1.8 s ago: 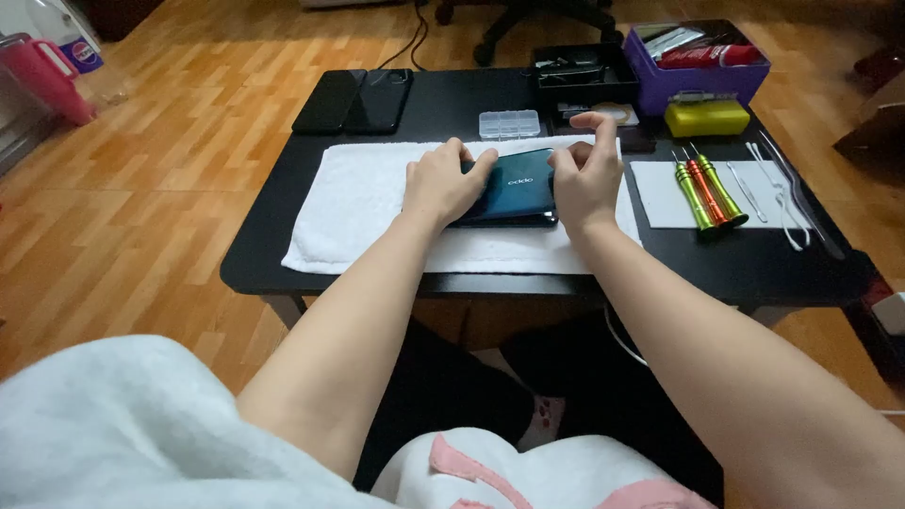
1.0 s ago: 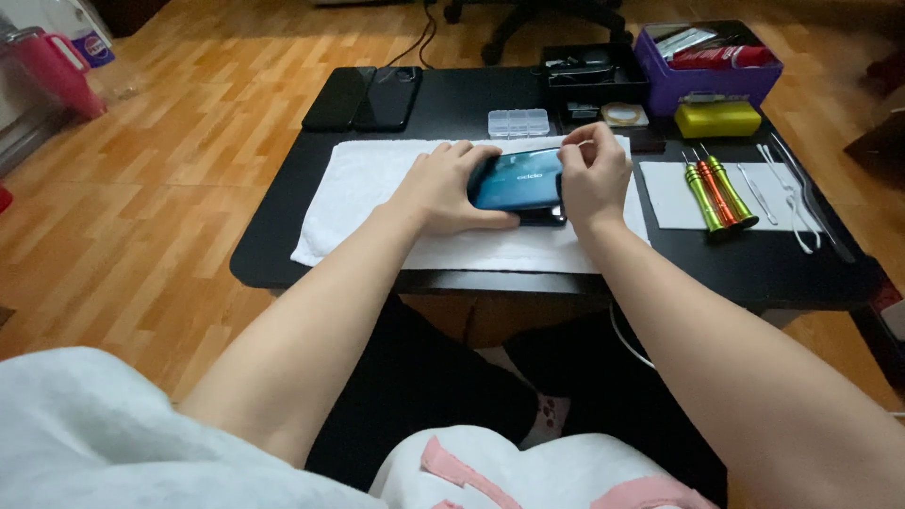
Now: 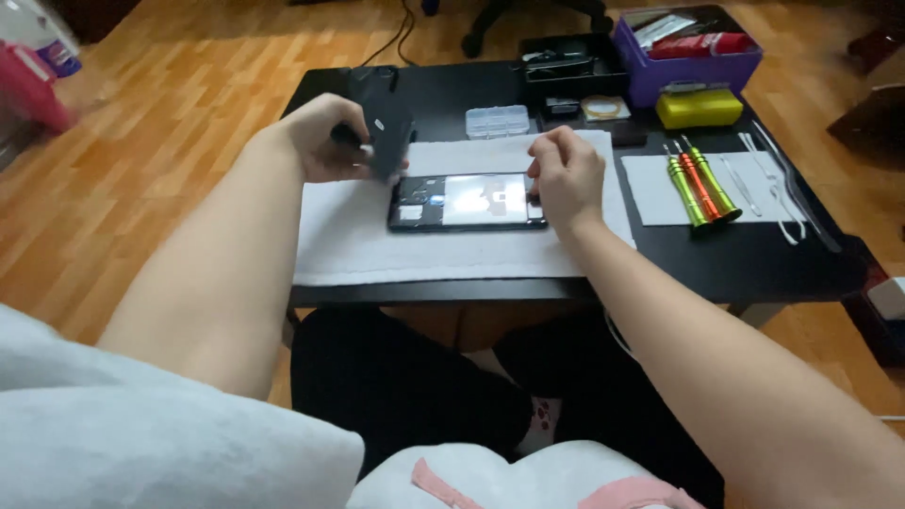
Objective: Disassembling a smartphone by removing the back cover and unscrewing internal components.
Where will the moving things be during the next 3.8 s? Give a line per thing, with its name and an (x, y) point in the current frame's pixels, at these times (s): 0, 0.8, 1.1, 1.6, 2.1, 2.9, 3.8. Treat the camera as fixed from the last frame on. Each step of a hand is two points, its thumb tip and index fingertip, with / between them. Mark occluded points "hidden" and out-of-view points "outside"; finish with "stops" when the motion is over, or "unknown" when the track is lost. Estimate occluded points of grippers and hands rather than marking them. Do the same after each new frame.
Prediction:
teal phone back cover: (382, 130) (428, 98) (418, 97) stops
left hand: (363, 140)/(384, 136) (441, 125)/(432, 112) (443, 127)/(425, 120) (437, 121)/(411, 100) (414, 119)/(376, 99) (416, 140)/(395, 111) (372, 185)/(386, 161)
right hand: (541, 140)/(530, 155) (539, 149)/(524, 156) (540, 151)/(526, 156) (539, 149)/(525, 155) (540, 149)/(525, 156) (557, 126)/(533, 143) (521, 154)/(514, 169)

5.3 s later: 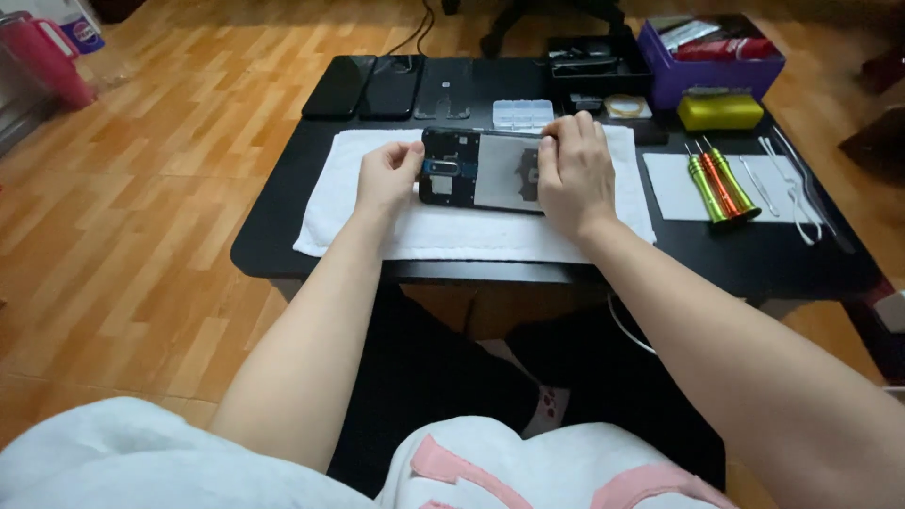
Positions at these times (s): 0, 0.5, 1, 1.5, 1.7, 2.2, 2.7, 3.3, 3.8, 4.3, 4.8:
smartphone body: (495, 170) (514, 112) (471, 74) (505, 175) (506, 176) (492, 182) (490, 183) (475, 181) (475, 190) stops
red screwdriver: (718, 184) (718, 184) (718, 184) (713, 187) (705, 189) (709, 112) (702, 126) (686, 153) (688, 108) (608, 96) (607, 132)
green screwdriver: (704, 187) (704, 187) (704, 187) (704, 187) (704, 187) (704, 187) (685, 180) (690, 187) (704, 184) stops
left hand: (422, 142)/(427, 150) (509, 75)/(516, 98) (507, 48)/(443, 59) (532, 218)/(520, 138) (535, 217)/(529, 140) (550, 177)/(531, 151) (548, 180)/(527, 149) (513, 141)/(509, 154) (512, 155)/(511, 157) (491, 160)/(501, 165) (493, 165)/(502, 167)
right hand: (548, 140)/(545, 142) (582, 116)/(581, 116) (554, 129)/(557, 99) (702, 176)/(715, 169) (683, 189)/(706, 179) (691, 131)/(700, 121) (670, 157)/(708, 161) (661, 189)/(697, 176) (696, 136)/(700, 77) (578, 115)/(584, 122) (577, 132)/(572, 163)

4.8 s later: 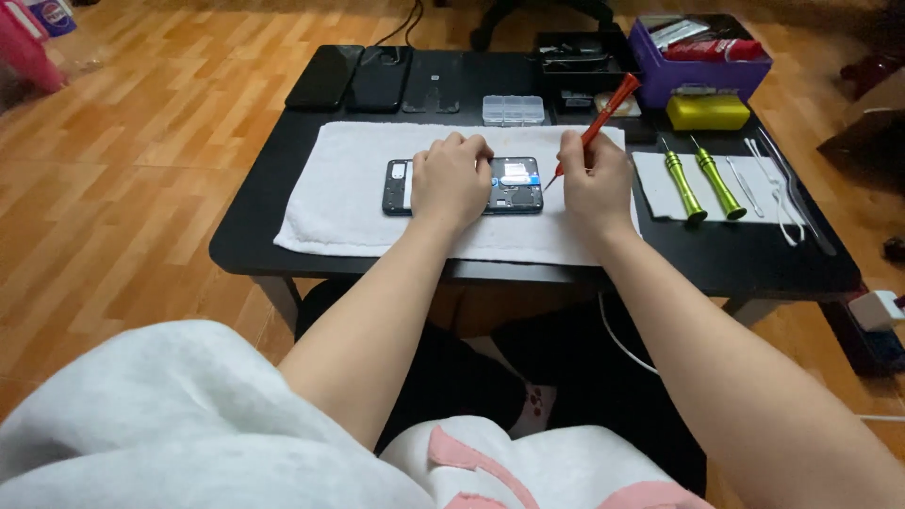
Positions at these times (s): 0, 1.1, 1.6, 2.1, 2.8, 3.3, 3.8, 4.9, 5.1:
red screwdriver: (597, 126) (564, 131) (580, 137) (577, 140) (566, 140) (568, 136) (569, 145) (577, 140) (580, 140)
right hand: (566, 125)/(561, 157) (536, 148)/(537, 174) (550, 158)/(542, 174) (538, 146)/(536, 188) (550, 191)/(536, 191) (535, 176)/(555, 188) (541, 192)/(534, 190) (542, 197)/(544, 181) (547, 198)/(541, 179)

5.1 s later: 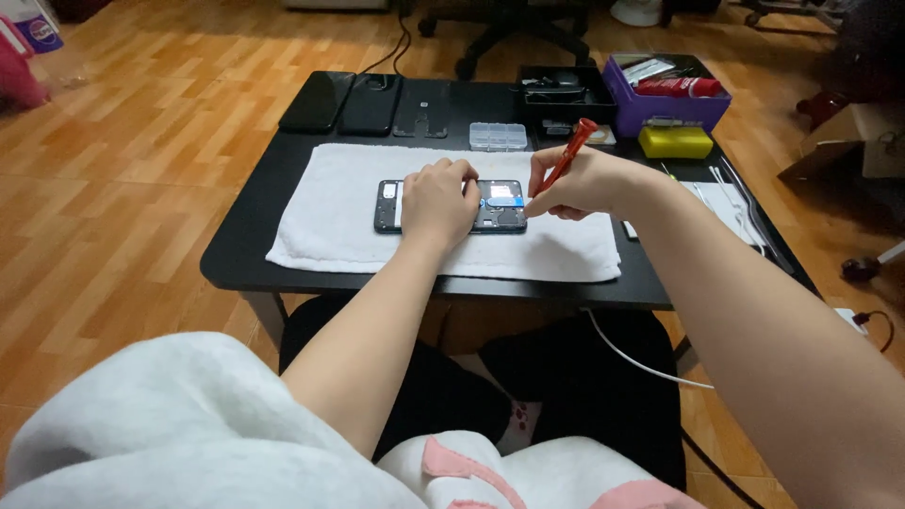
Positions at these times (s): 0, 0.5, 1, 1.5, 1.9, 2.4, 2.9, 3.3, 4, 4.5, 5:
right hand: (530, 219)/(525, 201) (517, 183)/(528, 199) (530, 212)/(534, 206) (543, 216)/(524, 217) (510, 189)/(518, 221) (530, 211)/(538, 207) (539, 223)/(524, 214) (519, 189)/(523, 212) (534, 212)/(526, 201) (539, 217)/(528, 217) (527, 202)/(541, 207)

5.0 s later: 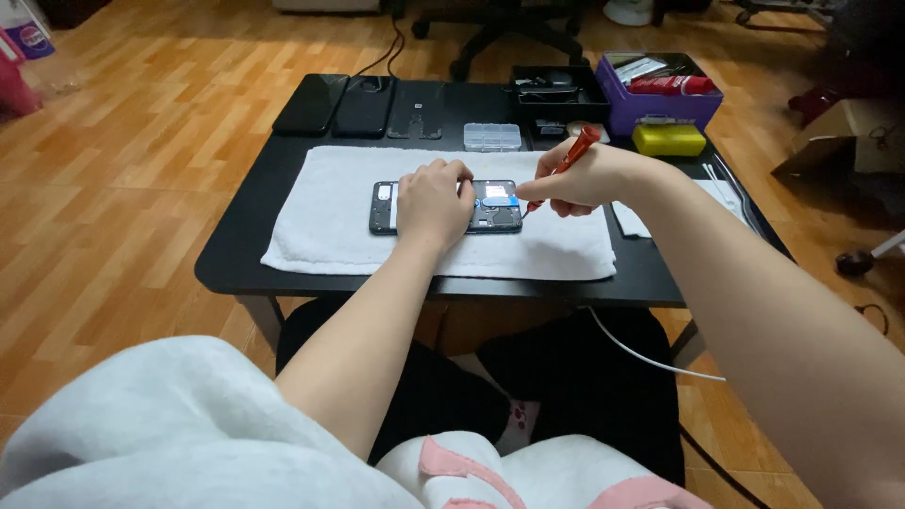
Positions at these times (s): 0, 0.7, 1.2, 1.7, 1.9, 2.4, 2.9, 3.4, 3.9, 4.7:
red screwdriver: (561, 167) (553, 180) (559, 165) (556, 170) (555, 172) (554, 157) (547, 206) (532, 210) (518, 221) (513, 223)
right hand: (522, 201)/(537, 205) (540, 223)/(520, 223) (521, 198)/(529, 204) (537, 216)/(524, 210) (539, 218)/(519, 213) (544, 205)/(524, 204) (532, 225)/(515, 208) (523, 229)/(511, 212) (532, 237)/(503, 216) (519, 234)/(504, 215)

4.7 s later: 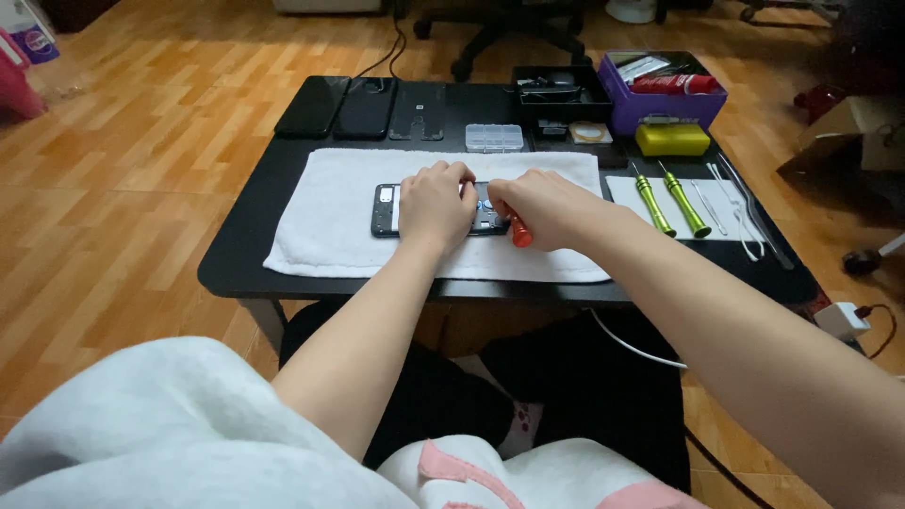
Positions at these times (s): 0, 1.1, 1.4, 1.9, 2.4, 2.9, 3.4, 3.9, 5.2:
red screwdriver: (516, 225) (582, 141) (568, 136) (530, 133) (501, 140) (502, 141) (501, 142) (508, 140) (567, 149)
clear plastic screw box: (493, 139) (499, 136) (500, 136) (493, 136) (476, 139) (476, 139) (474, 138) (475, 139) (493, 139)
left hand: (467, 184)/(471, 183) (478, 149)/(484, 135) (477, 147)/(483, 139) (477, 132)/(482, 132) (478, 124)/(474, 123) (477, 124)/(476, 125) (478, 123)/(479, 125) (476, 123)/(480, 124) (482, 188)/(486, 187)
right hand: (522, 236)/(508, 217) (547, 146)/(553, 130) (538, 143)/(541, 123) (509, 136)/(508, 120) (489, 144)/(487, 127) (489, 143)/(487, 129) (491, 147)/(485, 132) (494, 142)/(488, 126) (532, 156)/(539, 179)

